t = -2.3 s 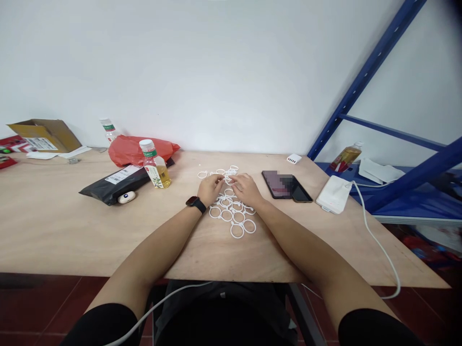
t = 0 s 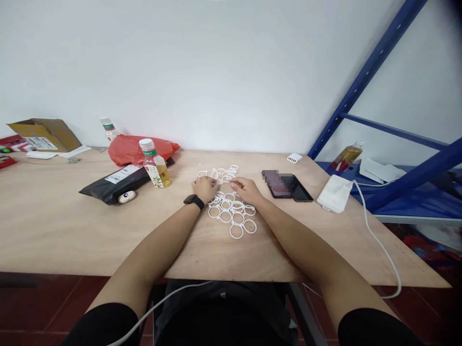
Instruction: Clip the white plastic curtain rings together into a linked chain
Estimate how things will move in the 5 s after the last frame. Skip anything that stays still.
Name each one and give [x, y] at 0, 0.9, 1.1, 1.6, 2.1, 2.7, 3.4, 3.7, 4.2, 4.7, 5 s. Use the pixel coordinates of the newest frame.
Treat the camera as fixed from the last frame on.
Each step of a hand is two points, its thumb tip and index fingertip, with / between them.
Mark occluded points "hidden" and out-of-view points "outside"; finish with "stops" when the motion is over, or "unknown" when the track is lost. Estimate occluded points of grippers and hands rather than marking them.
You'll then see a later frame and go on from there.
white plastic curtain ring: [202, 174] [202, 174] [202, 174] [202, 174] [202, 174] [202, 174] [202, 174] [202, 174] [202, 174] [206, 174] [216, 174]
white plastic curtain ring: hidden hidden hidden [233, 182] [239, 176] [244, 174] [229, 182] [229, 180] [229, 182] hidden hidden
left hand: [218, 184]/[215, 183] [221, 177]/[223, 177] [223, 178]/[225, 177] [221, 176]/[224, 175] [227, 182]/[231, 181] [226, 183]/[229, 182] [231, 186]/[229, 185] [229, 183]/[230, 179] [229, 182]/[228, 183] [211, 181]/[210, 172] [215, 180]/[216, 172]
right hand: [231, 185]/[228, 182] [232, 185]/[229, 176] [233, 190]/[226, 187] [237, 181]/[237, 184] [240, 173]/[243, 178] [241, 175]/[244, 176] [232, 183]/[229, 181] [232, 182]/[229, 182] [231, 183]/[229, 183] [235, 185]/[228, 185] [236, 183]/[230, 181]

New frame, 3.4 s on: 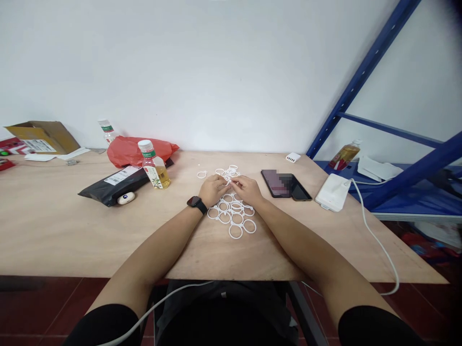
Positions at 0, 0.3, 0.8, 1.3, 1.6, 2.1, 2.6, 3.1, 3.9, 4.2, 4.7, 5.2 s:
white plastic curtain ring: [201, 174] [201, 174] [201, 174] [206, 175] [215, 175] [229, 180] [228, 182] [228, 183] hidden hidden hidden hidden
left hand: [230, 185]/[229, 185] [229, 183]/[230, 179] [228, 182]/[228, 183] [210, 182]/[209, 173] [214, 180]/[216, 172] [228, 184]/[231, 176] [229, 184]/[231, 181] [229, 183]/[229, 183] [232, 190]/[231, 192] [227, 183]/[226, 185] [226, 183]/[226, 179] [228, 183]/[231, 180]

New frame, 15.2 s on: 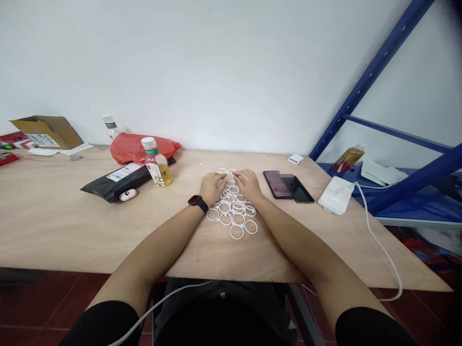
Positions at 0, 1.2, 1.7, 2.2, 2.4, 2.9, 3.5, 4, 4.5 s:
white plastic curtain ring: [231, 171] [231, 171] [231, 171] [235, 176] [236, 177] [228, 177] [228, 179] [227, 181] hidden

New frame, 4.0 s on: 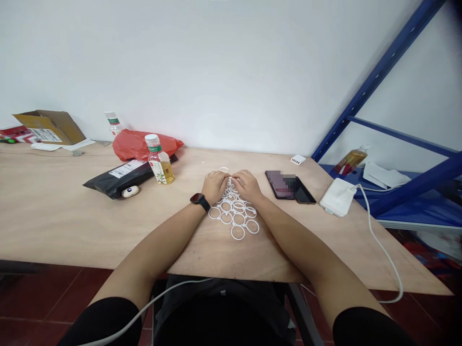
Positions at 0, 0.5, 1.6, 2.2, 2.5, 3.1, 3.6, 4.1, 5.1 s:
white plastic curtain ring: [224, 169] [224, 169] [233, 180] [235, 183] [236, 185] hidden hidden hidden hidden
left hand: [228, 178]/[230, 178] [227, 181]/[227, 179] [235, 183]/[235, 181] [236, 184]/[236, 184] [235, 184]/[235, 185] [222, 177]/[223, 178] [231, 186]/[228, 187] [232, 183]/[227, 190] [236, 184]/[235, 182]
right hand: [232, 179]/[230, 179] [235, 173]/[230, 171] [236, 183]/[234, 180] [237, 183]/[236, 183] [237, 183]/[237, 183] [235, 184]/[232, 179] [237, 187]/[232, 185] [238, 187]/[232, 187] [242, 180]/[239, 179]

